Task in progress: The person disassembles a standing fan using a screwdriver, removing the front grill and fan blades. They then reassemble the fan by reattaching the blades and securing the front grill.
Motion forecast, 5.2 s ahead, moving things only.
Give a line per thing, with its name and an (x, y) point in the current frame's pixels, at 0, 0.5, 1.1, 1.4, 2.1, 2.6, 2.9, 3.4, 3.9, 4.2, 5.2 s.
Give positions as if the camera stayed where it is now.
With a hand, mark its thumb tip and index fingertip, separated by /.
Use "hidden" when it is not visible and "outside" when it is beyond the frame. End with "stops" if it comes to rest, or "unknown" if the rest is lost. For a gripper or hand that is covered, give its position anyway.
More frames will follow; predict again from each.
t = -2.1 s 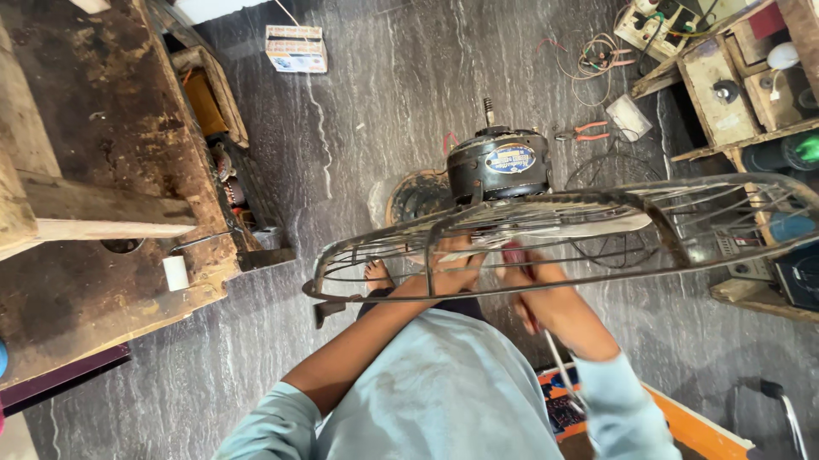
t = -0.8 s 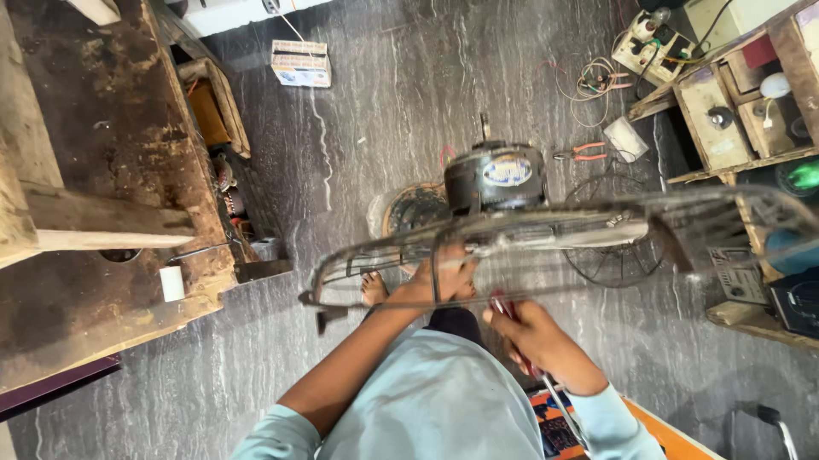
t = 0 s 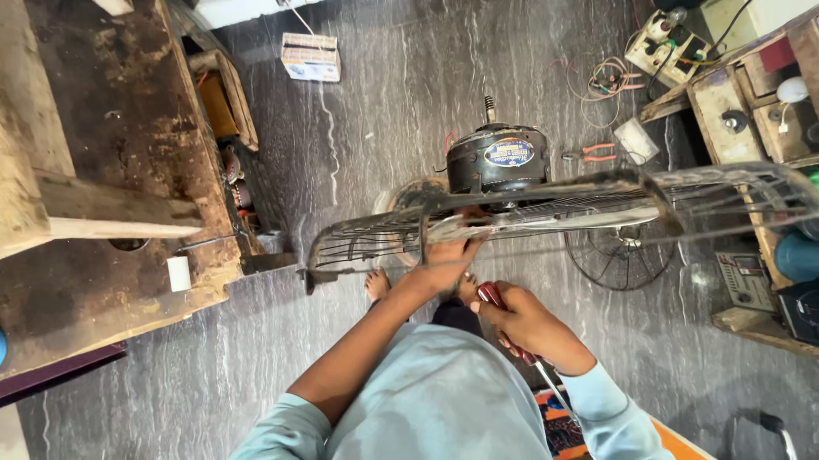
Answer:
red-handled screwdriver: (522, 348) (561, 307) (660, 256) (630, 241) (630, 229) (620, 225) (623, 228) (618, 228) (616, 218) (619, 212) (634, 225)
silver fan blades: (493, 226) (490, 233) (478, 227) (479, 226) (481, 225) (480, 229) (480, 230) (477, 231) (472, 228) stops
left hand: (481, 246)/(478, 221) (483, 253)/(485, 232) (485, 234)/(489, 219) (488, 236)/(491, 220) (490, 239)/(496, 221) (490, 242)/(498, 225) (490, 240)/(496, 221) (485, 240)/(492, 219) (488, 237)/(497, 219) (491, 230)/(494, 216) (487, 233)/(490, 214)
right hand: (472, 298)/(475, 303) (548, 279)/(549, 272) (735, 255)/(735, 246) (706, 232)/(713, 227) (722, 253)/(723, 215) (692, 233)/(745, 215) (648, 215)/(764, 203) (624, 222)/(707, 215) (657, 213)/(698, 205) (654, 212)/(717, 189) (701, 219)/(730, 195)

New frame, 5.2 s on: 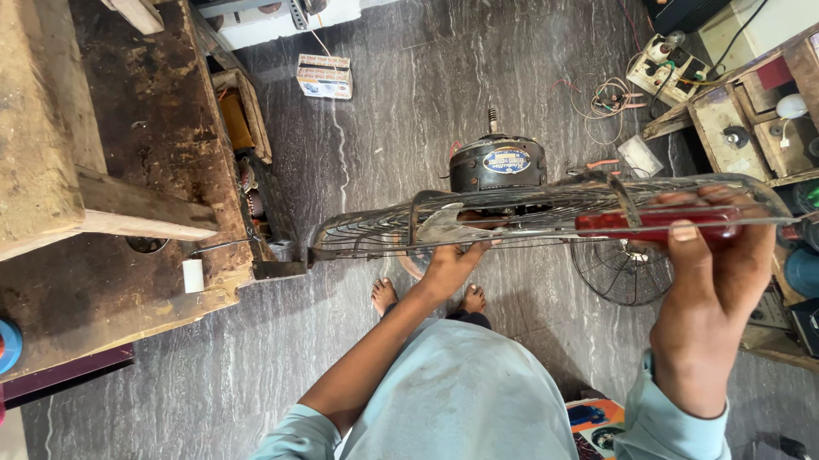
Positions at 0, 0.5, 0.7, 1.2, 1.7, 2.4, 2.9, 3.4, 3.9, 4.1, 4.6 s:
red-handled screwdriver: (621, 226) (613, 225) (613, 226) (607, 226) (612, 219) (605, 221) (604, 215) (608, 215) (616, 210) (619, 208) (615, 225)
right hand: (681, 218)/(706, 196) (659, 213)/(680, 212) (654, 224)/(677, 211) (646, 225)/(660, 205) (678, 205)/(675, 225) (664, 208)/(674, 194) (623, 202)/(649, 205) (651, 209)/(682, 202) (639, 210)/(689, 206) (635, 218)/(731, 206) (652, 218)/(715, 221)

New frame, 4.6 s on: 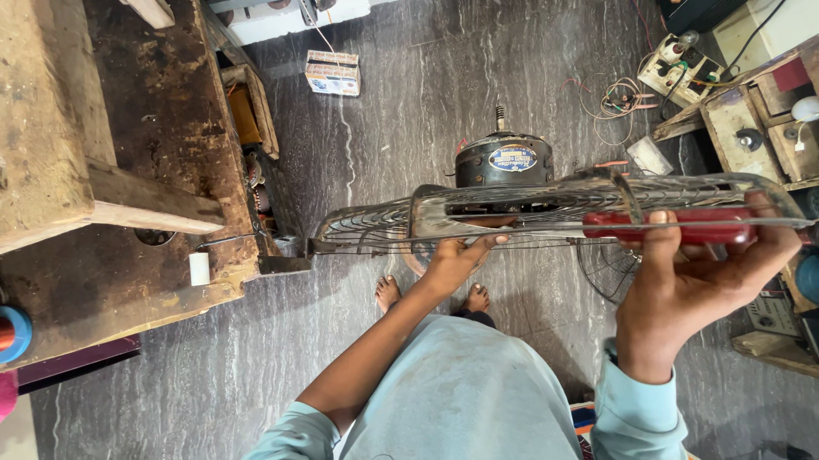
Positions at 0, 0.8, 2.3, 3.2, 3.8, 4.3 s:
red-handled screwdriver: (627, 226) (631, 234) (626, 228) (627, 227) (631, 237) (628, 244)
right hand: (666, 220)/(730, 225) (660, 228)/(738, 212) (657, 225)/(682, 218) (662, 221)/(686, 222) (673, 247)/(700, 225) (676, 240)/(710, 233)

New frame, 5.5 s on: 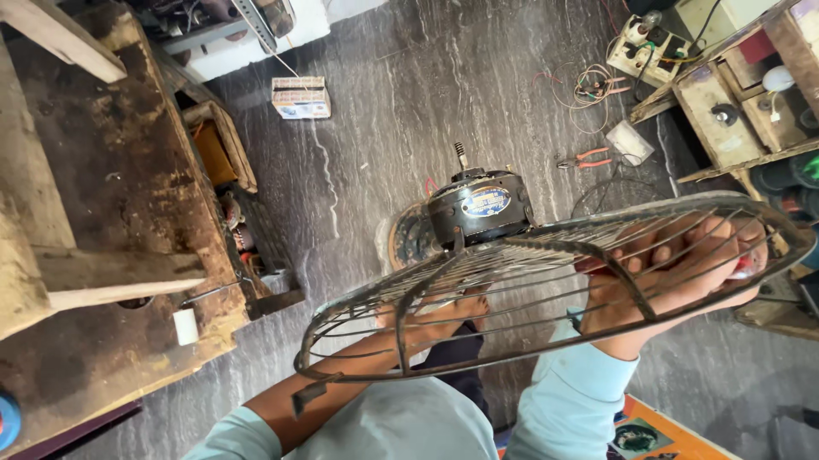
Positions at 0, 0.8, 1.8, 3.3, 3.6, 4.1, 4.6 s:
red-handled screwdriver: (630, 262) (628, 253) (639, 270) (594, 243) (603, 268) (625, 338) (609, 343)
silver fan blades: (476, 281) (473, 265) (477, 290) (452, 283) (463, 262) (494, 262) (502, 273)
left hand: (474, 285)/(478, 267) (484, 275)/(490, 256) (479, 310)/(484, 282) (460, 276)/(474, 266) (465, 277)/(468, 261) (478, 289)/(487, 246) (475, 348)/(466, 312)
right hand: (739, 250)/(701, 247) (763, 253)/(698, 260) (793, 286)/(713, 264) (724, 238)/(660, 243) (706, 245)/(667, 272) (753, 359)/(715, 353) (757, 408)/(701, 369)

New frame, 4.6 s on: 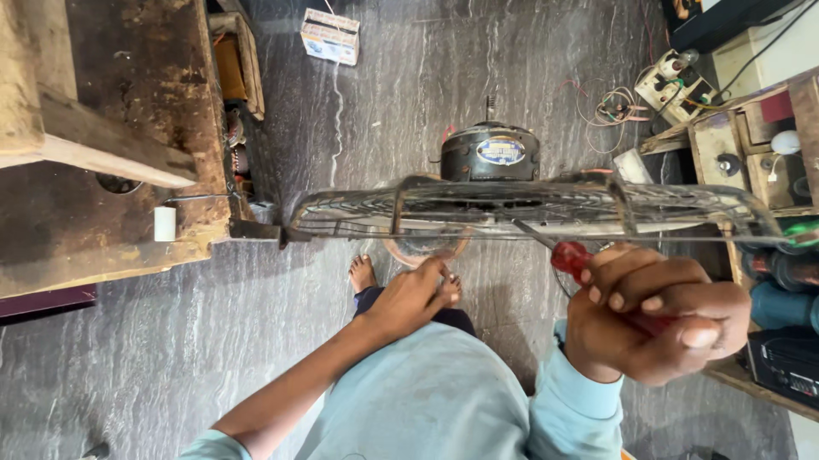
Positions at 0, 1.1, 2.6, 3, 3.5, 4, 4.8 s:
red-handled screwdriver: (589, 270) (601, 256) (607, 226) (609, 222) (609, 236) (612, 224) (611, 226)
silver fan blades: (493, 226) (471, 219) (458, 223) stops
left hand: (448, 293)/(448, 256) (477, 251)/(483, 218) (471, 237)/(484, 216) (470, 238)/(479, 224) stops
right hand: (719, 334)/(670, 308) (728, 264)/(668, 258) (696, 209)/(712, 199) (654, 201)/(688, 217) (646, 203)/(707, 205) (675, 199)/(699, 204) (682, 222)/(699, 212)

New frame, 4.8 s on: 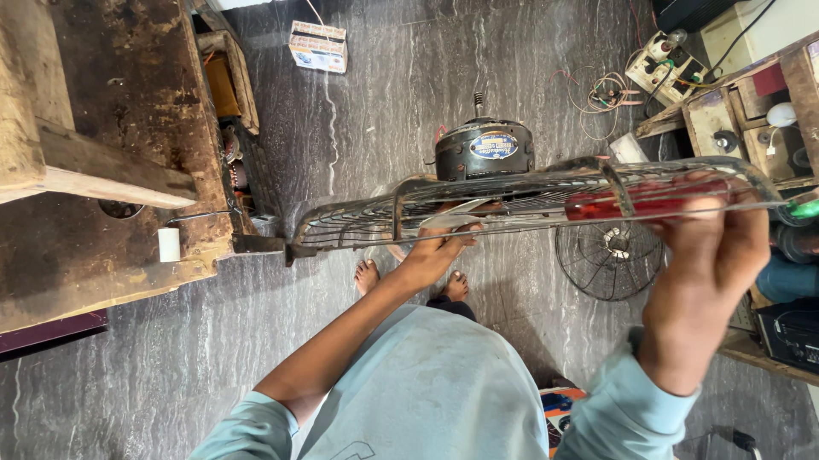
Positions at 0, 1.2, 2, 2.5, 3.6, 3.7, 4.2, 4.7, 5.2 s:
red-handled screwdriver: (610, 203) (612, 205) (617, 224) (618, 218) (616, 214) (616, 211) (614, 218) (616, 210) (618, 202)
silver fan blades: (466, 216) (466, 216) (465, 227) (464, 226) (466, 229) (466, 225) (468, 231) (469, 233) (474, 224)
left hand: (472, 233)/(480, 220) (470, 231)/(480, 217) (488, 244)/(499, 212) (487, 239)/(497, 215) (488, 239)/(497, 219) (488, 240)/(496, 221) (488, 242)/(498, 225) (483, 239)/(495, 215) (480, 235)/(497, 209)
right hand: (679, 194)/(696, 184) (645, 199)/(682, 186) (655, 229)/(722, 208) (645, 207)/(698, 204) (645, 203)/(688, 194) (643, 208)/(689, 195) (642, 220)/(685, 190) (642, 210)/(693, 188) (641, 184)/(707, 193)

